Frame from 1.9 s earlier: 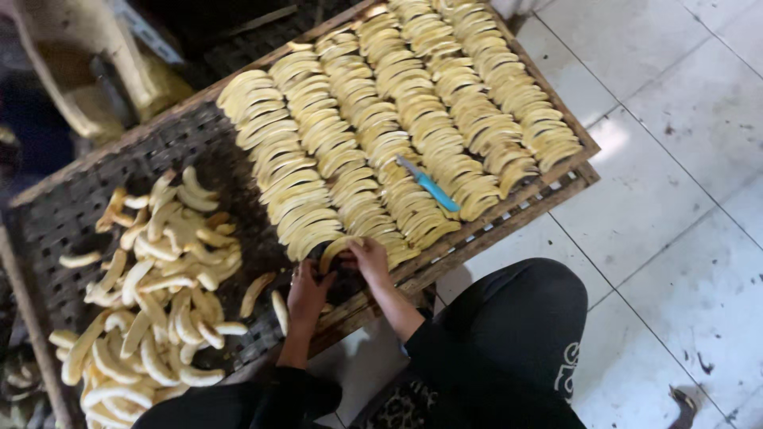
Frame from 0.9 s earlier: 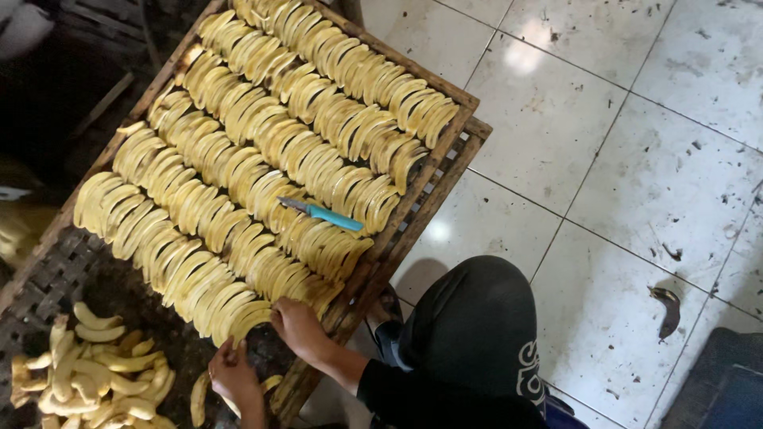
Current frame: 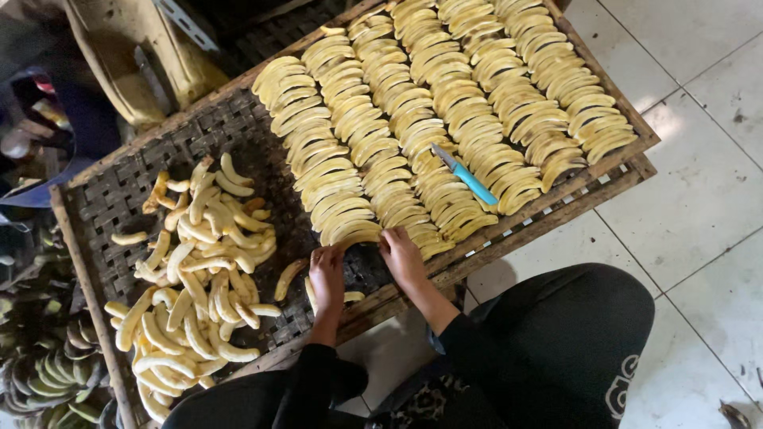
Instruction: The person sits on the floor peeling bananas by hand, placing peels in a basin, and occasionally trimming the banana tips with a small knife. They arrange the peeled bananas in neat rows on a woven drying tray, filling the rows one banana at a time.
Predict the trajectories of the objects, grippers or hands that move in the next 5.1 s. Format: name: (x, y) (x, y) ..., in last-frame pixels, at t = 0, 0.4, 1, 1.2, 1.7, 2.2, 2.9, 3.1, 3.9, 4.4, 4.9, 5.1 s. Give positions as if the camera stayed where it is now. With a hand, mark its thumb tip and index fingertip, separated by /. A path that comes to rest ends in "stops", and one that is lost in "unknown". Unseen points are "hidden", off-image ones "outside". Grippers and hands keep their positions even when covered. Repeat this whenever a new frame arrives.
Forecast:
curved banana slice: (352, 297) (352, 297) (352, 297) (342, 289) (342, 291) (335, 278) (337, 254) (332, 256) (300, 264) stops
curved banana slice: (311, 294) (311, 294) (311, 294) (311, 294) (314, 290) (298, 292) (301, 291) (303, 290) (323, 278) (332, 259) (319, 273) (338, 270)
brownish peeled banana: (290, 278) (290, 278) (290, 278) (290, 278) (290, 278) (290, 278) (290, 278) (290, 278) (290, 278) (290, 278) (296, 264) (303, 260)
left hand: (340, 253)/(336, 249) (324, 284)/(308, 268) (306, 314)/(290, 309) (302, 308)/(285, 305) (309, 307)/(294, 291) (301, 297)/(303, 293) (304, 286)/(303, 287) (305, 286)/(305, 285) (319, 278)/(318, 281) (322, 280)/(311, 273) (283, 279)/(265, 270) (292, 274)/(276, 268)
right hand: (380, 244)/(383, 234) (350, 268)/(348, 261) (324, 307)/(324, 298) (327, 299)/(328, 290) (330, 305)/(321, 292) (327, 285)/(325, 278) (334, 250)/(340, 238) (334, 253)/(352, 237) (341, 285)/(342, 282) (339, 253)/(336, 255) (326, 271)/(324, 263) (348, 265)/(345, 256)

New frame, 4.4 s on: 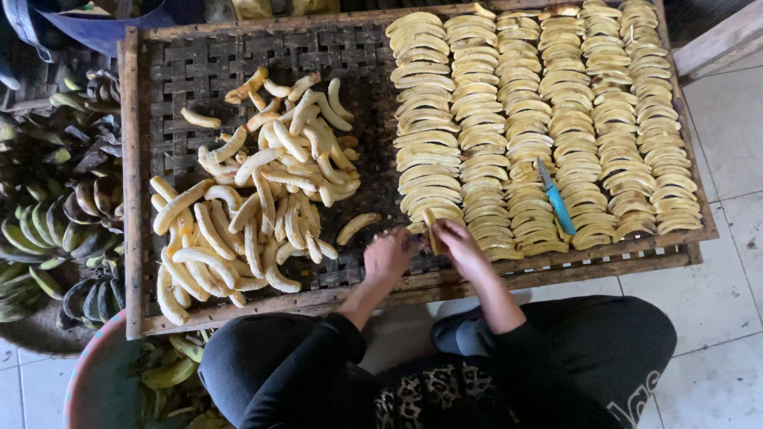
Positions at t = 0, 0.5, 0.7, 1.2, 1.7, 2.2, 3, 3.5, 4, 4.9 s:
curved banana slice: (432, 231) (414, 239) (439, 244) (438, 235) stops
brownish peeled banana: (358, 226) (370, 220) (379, 219) (406, 245) (423, 249) (427, 252) (428, 265) (427, 252) (436, 252) hidden
left hand: (418, 246)/(405, 236) (369, 230)/(355, 215) (381, 229)/(366, 217) (414, 248)/(402, 244) (423, 261)/(414, 249) (419, 268)/(408, 252) (413, 238)/(442, 258) (417, 272)/(407, 258) (416, 261)/(416, 254) (194, 127)/(179, 114)
right hand: (438, 228)/(432, 228) (416, 239)/(412, 230) (442, 242)/(440, 233) (453, 242)/(455, 231) (427, 249)/(426, 239) (445, 250)/(450, 243) (432, 264)/(430, 252) (443, 247)/(437, 242) (460, 254)/(458, 245) (526, 205)/(531, 201)

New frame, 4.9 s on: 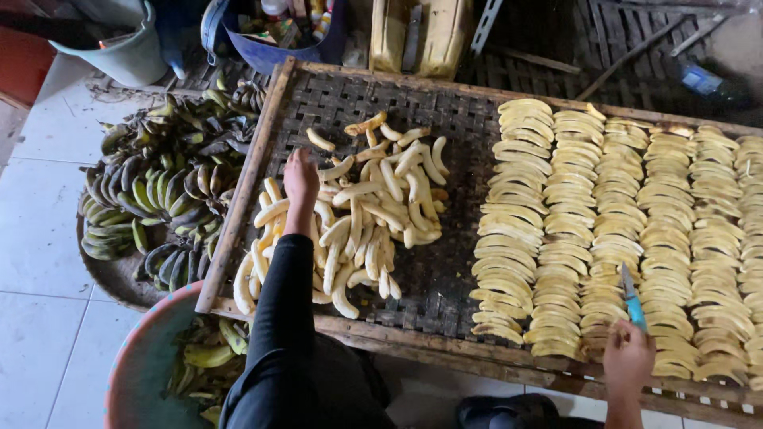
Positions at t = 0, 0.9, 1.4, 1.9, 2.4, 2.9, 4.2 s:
small knife with blue handle: (633, 304) (633, 297) hidden hidden hidden (518, 301) (473, 317)
small peeled banana: (321, 141) (362, 100) (465, 285) (474, 303) (477, 323) (489, 312) (455, 339)
left hand: (315, 156)/(308, 142) (368, 102)/(367, 79) (451, 259)/(462, 264) (458, 271)/(469, 278) (467, 297)/(477, 301) (494, 325)/(497, 306) (449, 313)/(450, 303)
right hand: (613, 325)/(619, 321) (630, 306)/(645, 305) (518, 338)/(524, 308) (492, 340)/(495, 309) (489, 338)/(490, 309) (516, 313)/(536, 293) (458, 332)/(465, 326)

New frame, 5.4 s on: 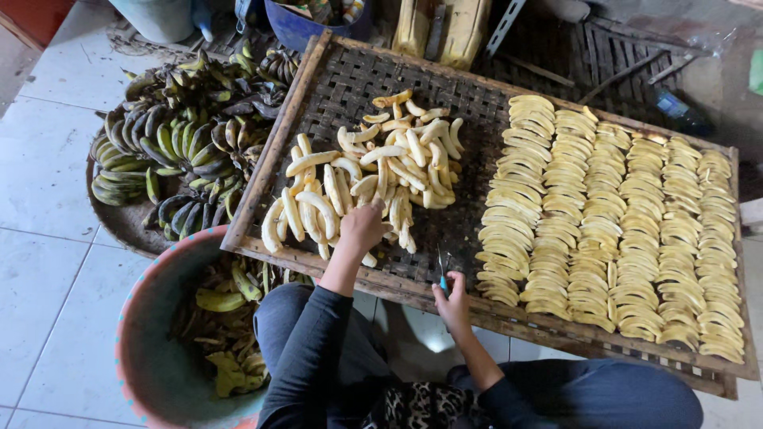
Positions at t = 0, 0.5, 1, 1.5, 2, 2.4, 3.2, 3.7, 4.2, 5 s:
small knife with blue handle: (444, 279) (453, 289) (455, 270) (398, 186) (383, 159) (404, 178) hidden hidden hidden (431, 256)
long peeled banana: hidden hidden hidden hidden (358, 162) (376, 173) (384, 175) (403, 187) (416, 198) (413, 247)
left hand: (390, 227)/(378, 209) (427, 249)/(419, 229) (390, 174)/(388, 161) (362, 159)/(357, 153) (362, 152)/(357, 148) (348, 151)/(352, 139) (355, 148)/(365, 141) (382, 158)/(391, 153) (402, 168)/(416, 162) (431, 211)/(442, 209)
right hand: (431, 279)/(445, 269) (441, 283)/(449, 280) (440, 268)/(442, 264) (382, 179)/(396, 171) (374, 163)/(388, 155) (393, 188)/(391, 175) (404, 204)/(400, 182) (412, 193)/(407, 169) (420, 183)/(418, 163) (436, 244)/(425, 232)

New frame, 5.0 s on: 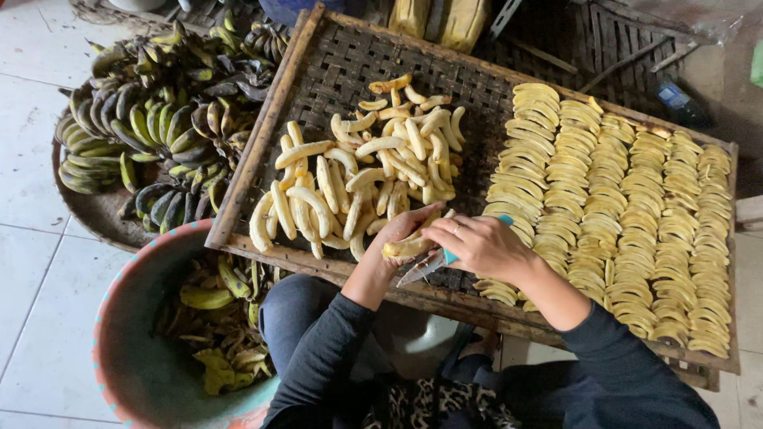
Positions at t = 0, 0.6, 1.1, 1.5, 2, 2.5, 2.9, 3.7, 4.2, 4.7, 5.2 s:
small knife with blue handle: (435, 261) (442, 273) (468, 262) (453, 263) (470, 258) (468, 252) (468, 258) (455, 227) (416, 220) (472, 248) hidden
long peeled banana: (411, 244) (417, 256) (381, 229) (412, 246) (429, 253) (446, 263) stops
peeled banana: hidden hidden hidden (376, 227) (376, 227) (376, 227) (376, 227) (386, 225) (376, 221) (436, 233) (413, 234)
left hand: (433, 205)/(446, 203) (434, 221)/(443, 216) (373, 190)/(381, 184) (419, 207)/(432, 214) (424, 218)/(429, 220) (434, 241)/(431, 238) (422, 266)/(437, 259) (413, 250)/(413, 240) (391, 225)/(381, 219) (413, 220)/(419, 221) (388, 203)/(399, 194)
right hand: (441, 246)/(429, 233) (449, 257)/(432, 243) (460, 275)/(454, 266) (448, 274)/(448, 268) (462, 251)/(451, 259) (457, 270)/(457, 265) (467, 269)/(462, 262) (443, 237)/(447, 237) (405, 227)/(418, 222) (455, 244)/(456, 249) (446, 281)/(446, 253)

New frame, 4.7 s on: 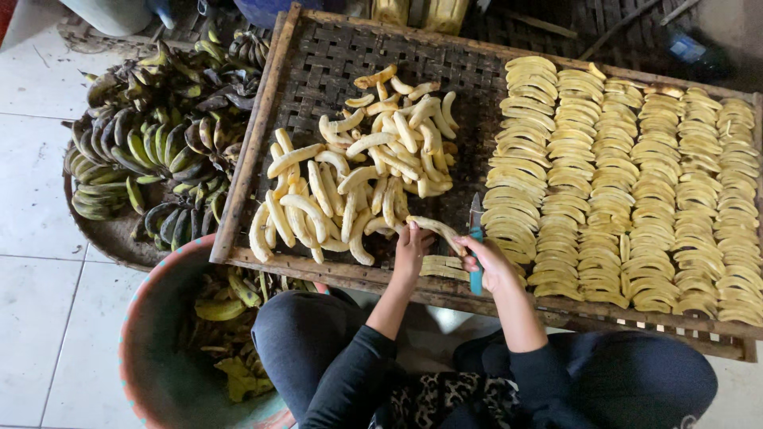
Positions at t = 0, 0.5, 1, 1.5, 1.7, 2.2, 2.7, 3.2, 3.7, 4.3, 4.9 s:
small knife with blue handle: (476, 241) hidden hidden hidden hidden hidden (463, 252) (477, 233) (463, 233) (455, 223) (475, 229)
peeled banana: (438, 229) (412, 233) (418, 230) (427, 235) (435, 240) (439, 242) (430, 259) (387, 231) (392, 229) (433, 225) (457, 237)
left hand: (412, 218)/(420, 218) (383, 206)/(393, 195) (387, 200)/(398, 197) (403, 202)/(415, 203) (415, 205)/(425, 208) (426, 214)/(442, 207) (437, 212)/(460, 207) (372, 201)/(385, 187) (376, 196)/(391, 183) (418, 209)/(417, 200) (433, 235)/(441, 216)
right hand: (458, 238)/(459, 243) (446, 282)/(443, 253) (447, 276)/(444, 247) (448, 262)/(445, 233) (451, 253)/(448, 225) (453, 231)/(455, 208) (450, 260)/(439, 239) (463, 246)/(458, 235) (451, 240)/(450, 234) (444, 246)/(443, 230) (466, 237)/(470, 228)

